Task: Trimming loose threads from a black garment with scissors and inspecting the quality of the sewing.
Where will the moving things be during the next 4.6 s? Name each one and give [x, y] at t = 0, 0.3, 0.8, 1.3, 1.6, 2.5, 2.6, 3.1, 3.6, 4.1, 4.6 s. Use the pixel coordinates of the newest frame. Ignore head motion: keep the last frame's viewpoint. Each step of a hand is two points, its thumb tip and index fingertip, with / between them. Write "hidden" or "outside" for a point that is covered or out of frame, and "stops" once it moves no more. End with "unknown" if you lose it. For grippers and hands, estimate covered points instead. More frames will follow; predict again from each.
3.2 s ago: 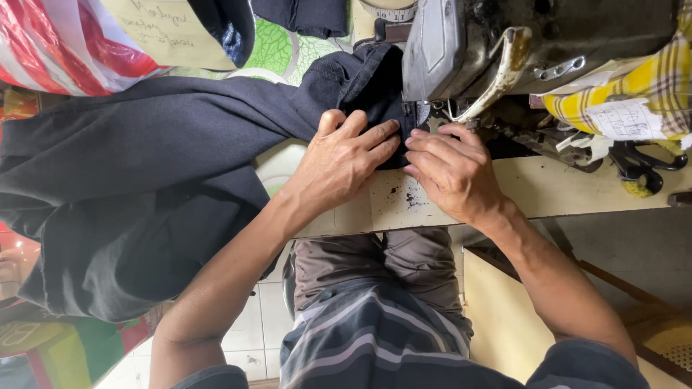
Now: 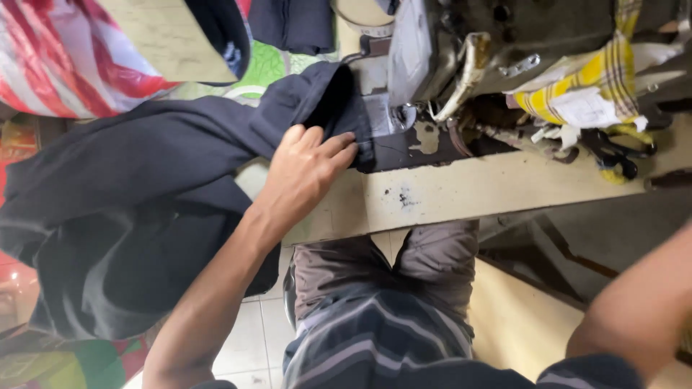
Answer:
black trousers: [168, 189] [155, 195] [136, 208] [118, 215] [119, 216] [103, 220] [105, 220] [105, 217] [103, 219] [105, 217] [111, 216]
scissors with yellow-wrapped black handles: [608, 155] [608, 155] [580, 165] [552, 176] [442, 188] [368, 149] [379, 150] [374, 184] [367, 184] [359, 165] [359, 234]
left hand: [343, 149]/[353, 144] [290, 168]/[318, 159] [304, 141]/[303, 142] [295, 126]/[299, 130] [296, 126]/[299, 129] [282, 124]/[286, 130] [281, 123]/[284, 130] [282, 123]/[285, 126] [281, 125]/[284, 128] [278, 120]/[283, 123] [282, 122]/[290, 124]
right hand: [626, 155]/[621, 148] [530, 152]/[549, 136] [552, 138]/[558, 129] [515, 170]/[531, 177] [381, 171]/[399, 178] [335, 139]/[353, 159] [345, 141]/[367, 160] [322, 172]/[336, 180] [308, 161]/[323, 174] [307, 153]/[292, 147] [302, 249]/[315, 224]

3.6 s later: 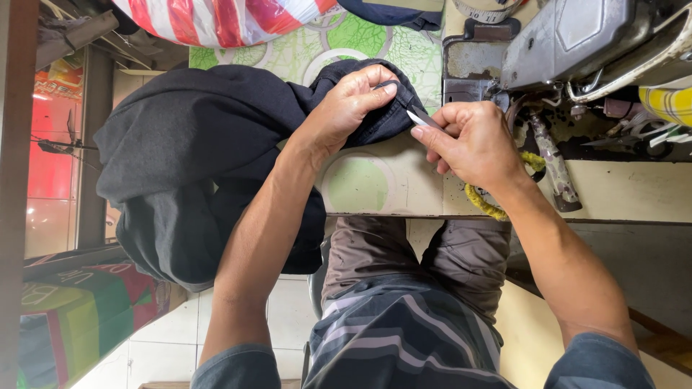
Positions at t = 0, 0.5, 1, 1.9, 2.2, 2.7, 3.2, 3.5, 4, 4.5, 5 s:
scissors with yellow-wrapped black handles: [476, 160] [477, 138] [472, 201] [489, 162] [488, 160] [500, 154] [460, 230] [503, 177] [488, 158] [475, 142] [490, 150]
left hand: [397, 89]/[396, 94] [393, 85]/[396, 88] [393, 88]/[398, 92] [392, 82]/[389, 98] [392, 83]/[390, 98] [388, 80]/[385, 95] [384, 77]/[391, 91] [382, 75]/[391, 89] [382, 75]/[387, 90] [385, 78]/[387, 91] [371, 67]/[381, 82]
right hand: [413, 130]/[425, 145] [417, 121]/[407, 111] [416, 207]/[413, 191] [419, 142]/[427, 142] [419, 140]/[431, 144] [422, 136]/[438, 136] [401, 245]/[397, 246] [439, 159]/[443, 161] [414, 136]/[425, 132] [412, 121]/[410, 111] [420, 129]/[436, 114]

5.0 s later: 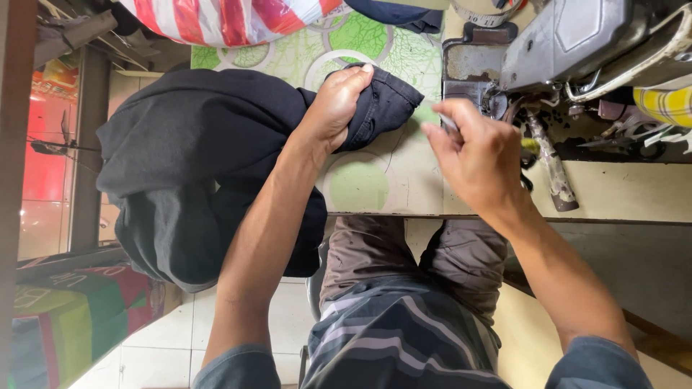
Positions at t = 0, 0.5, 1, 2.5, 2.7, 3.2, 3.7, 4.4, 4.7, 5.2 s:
black trousers: [211, 149] [214, 147] [214, 150] [221, 150] [229, 150] [231, 149] [232, 146] [228, 141] stops
scissors with yellow-wrapped black handles: [492, 146] [482, 122] [466, 118] [472, 121] [486, 110] [494, 159] [478, 164] [492, 164] [504, 163] [494, 157]
left hand: [371, 67]/[381, 82] [397, 86]/[394, 80] [384, 72]/[381, 74] [395, 51]/[391, 56] [394, 57]/[385, 37] [409, 76]/[393, 117] [393, 97]/[396, 103] [395, 110]/[397, 111] [394, 117]/[396, 117] [393, 123]/[395, 123]
right hand: [421, 126]/[436, 113] [431, 94]/[434, 113] [426, 111]/[434, 132] [419, 129]/[421, 128] [448, 114]/[449, 122] [437, 134]/[440, 127] [423, 146]/[434, 142] [458, 131]/[445, 151] [437, 138]/[437, 148] [424, 140]/[424, 145]

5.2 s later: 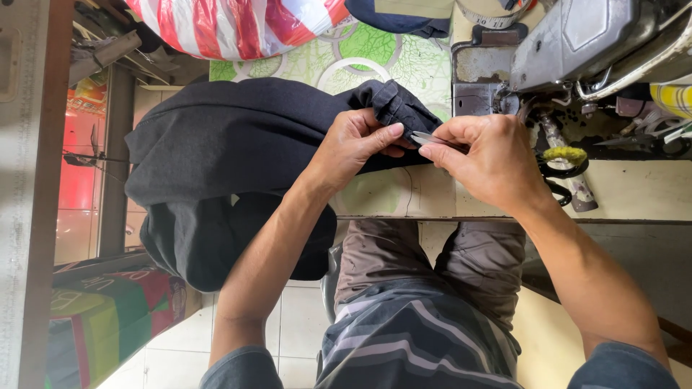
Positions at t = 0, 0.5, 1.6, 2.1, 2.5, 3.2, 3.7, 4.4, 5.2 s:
black trousers: [243, 149] [246, 148] [243, 151] [244, 150] [250, 152] [270, 150] stops
scissors with yellow-wrapped black handles: [503, 160] [501, 161] [508, 164] [459, 141] [469, 154] [482, 146] [490, 149] [477, 142] [458, 142]
left hand: [402, 129]/[404, 128] [402, 131]/[403, 131] [396, 136]/[397, 134] [393, 129]/[400, 136] [376, 114]/[392, 129] [389, 127]/[395, 142] [390, 132]/[392, 149] [379, 141]/[373, 158] [378, 147]/[372, 158]
right hand: [432, 144]/[433, 150] [431, 142]/[431, 146] [439, 130]/[437, 141] [409, 127]/[405, 125] [431, 138]/[428, 156] [407, 143]/[415, 146] [405, 136]/[407, 149] [423, 121]/[425, 136] [417, 127]/[412, 130]

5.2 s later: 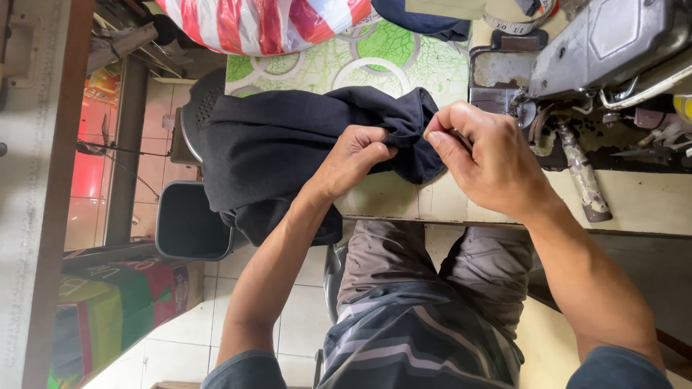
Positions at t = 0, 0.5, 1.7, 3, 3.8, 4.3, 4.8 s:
scissors with yellow-wrapped black handles: [476, 148] [480, 133] [495, 145] [503, 173] [549, 167] [600, 174] [603, 176]
hammer with worn metal handle: [577, 165] [577, 165] [577, 165] [577, 165] [596, 172] [599, 156] [601, 141]
left hand: [393, 150]/[387, 161] [398, 128]/[400, 119] [399, 133]/[401, 122] [387, 89]/[389, 105] [426, 78]/[423, 88] [418, 74]/[397, 93] [389, 53]/[390, 60]
right hand: [435, 132]/[430, 135] [447, 119]/[435, 122] [423, 130]/[422, 138] [445, 151]/[443, 155] [489, 139]/[493, 171] [526, 135]/[542, 132] [490, 109]/[484, 126]

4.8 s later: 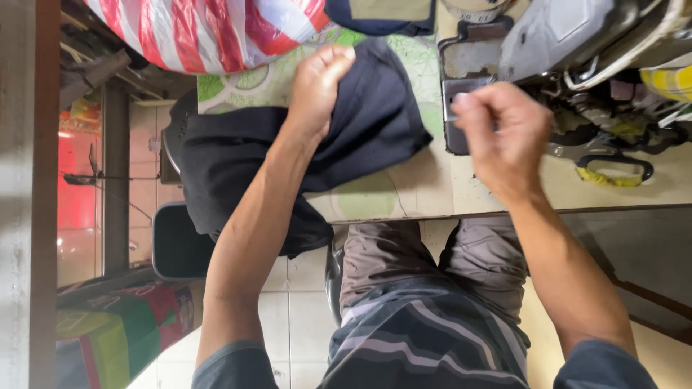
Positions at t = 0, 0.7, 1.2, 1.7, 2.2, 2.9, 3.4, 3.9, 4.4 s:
left hand: [355, 53]/[357, 60] [340, 43]/[333, 23] [380, 80]/[370, 101] [366, 66]/[365, 88] [362, 70]/[362, 91] [365, 71]/[364, 76] [377, 60]/[373, 67] [378, 64]/[380, 71] [385, 79]/[386, 80]
right hand: [460, 100]/[457, 118] [408, 121]/[437, 129] [401, 120]/[396, 95] [388, 122]/[389, 122] [400, 140]/[398, 131] [418, 139]/[432, 120] [418, 136]/[431, 109] [410, 113]/[417, 98] [467, 140]/[472, 142]

